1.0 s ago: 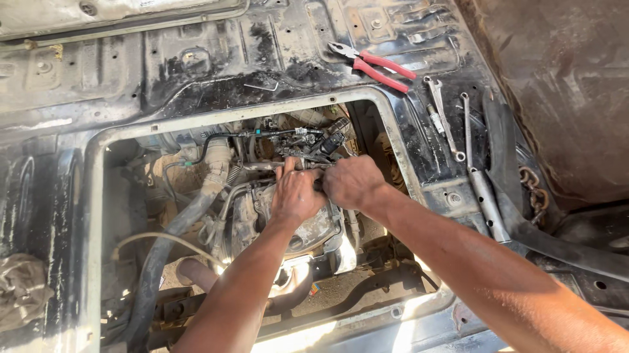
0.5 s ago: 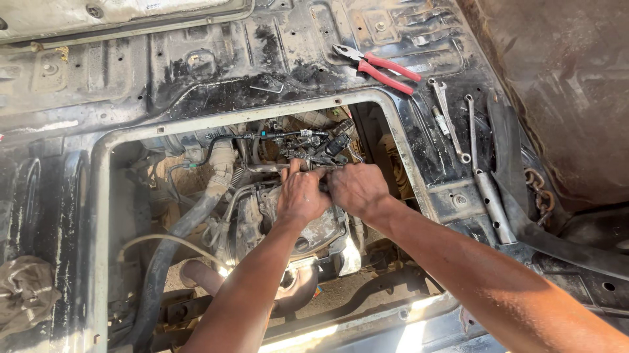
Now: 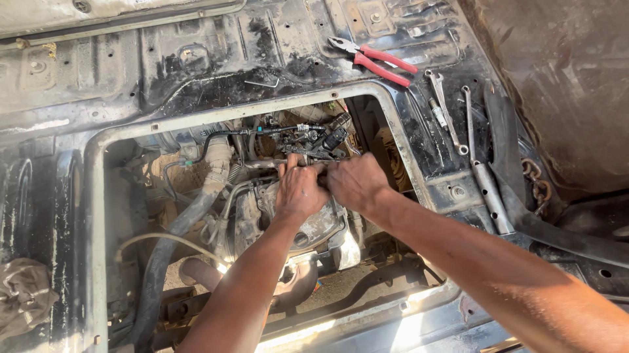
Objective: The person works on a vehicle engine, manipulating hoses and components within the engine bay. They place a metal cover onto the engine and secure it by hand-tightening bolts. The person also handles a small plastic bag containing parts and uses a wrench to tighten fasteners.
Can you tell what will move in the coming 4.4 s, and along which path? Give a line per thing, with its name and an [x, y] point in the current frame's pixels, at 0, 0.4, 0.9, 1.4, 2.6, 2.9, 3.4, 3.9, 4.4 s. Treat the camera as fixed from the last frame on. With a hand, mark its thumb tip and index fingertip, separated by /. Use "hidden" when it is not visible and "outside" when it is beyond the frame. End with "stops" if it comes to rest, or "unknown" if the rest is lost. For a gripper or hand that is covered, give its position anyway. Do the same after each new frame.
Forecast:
left hand: [318, 193]/[323, 169] [316, 191]/[322, 170] [323, 193]/[323, 170] [324, 191]/[324, 170] [330, 189]/[323, 175] [324, 189]/[322, 171] [332, 188]/[324, 174] [332, 189]/[326, 164] [323, 190]/[318, 164]
right hand: [335, 182]/[343, 169] [334, 182]/[348, 185] [330, 177]/[342, 170] [334, 179]/[343, 173] [332, 175]/[335, 163] [333, 179]/[341, 167] [341, 176]/[330, 159] [334, 175]/[339, 169] [333, 176]/[337, 167]

